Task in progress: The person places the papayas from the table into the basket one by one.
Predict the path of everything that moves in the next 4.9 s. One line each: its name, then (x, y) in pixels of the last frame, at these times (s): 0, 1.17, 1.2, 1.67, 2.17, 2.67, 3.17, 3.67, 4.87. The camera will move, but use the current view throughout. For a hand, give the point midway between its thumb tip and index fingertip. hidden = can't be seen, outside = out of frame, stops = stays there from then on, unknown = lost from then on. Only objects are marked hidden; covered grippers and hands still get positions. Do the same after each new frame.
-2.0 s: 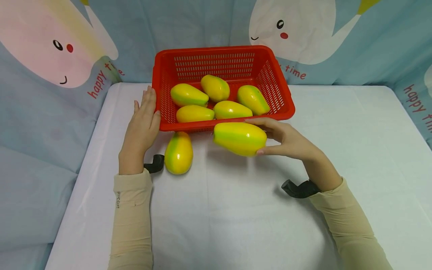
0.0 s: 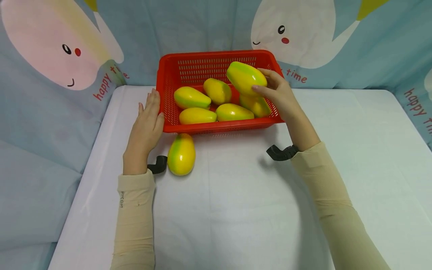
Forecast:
yellow-green papaya: (246, 79) (237, 76) stops
right hand: (251, 76) (236, 70) (236, 70) (237, 71) (238, 71) (239, 72) (245, 65) (228, 82) (184, 156)

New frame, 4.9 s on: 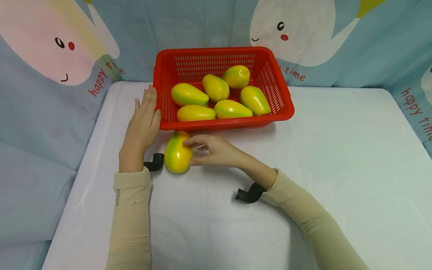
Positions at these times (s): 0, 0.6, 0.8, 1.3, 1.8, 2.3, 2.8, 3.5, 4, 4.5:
yellow-green papaya: (178, 152) (178, 152) (178, 152) (183, 148) (184, 149) (184, 152) (185, 151) (198, 128) (216, 110) hidden
right hand: (181, 155) (178, 156) (176, 155) (178, 150) (180, 150) (180, 152) (183, 151) (201, 129) (219, 109) unknown

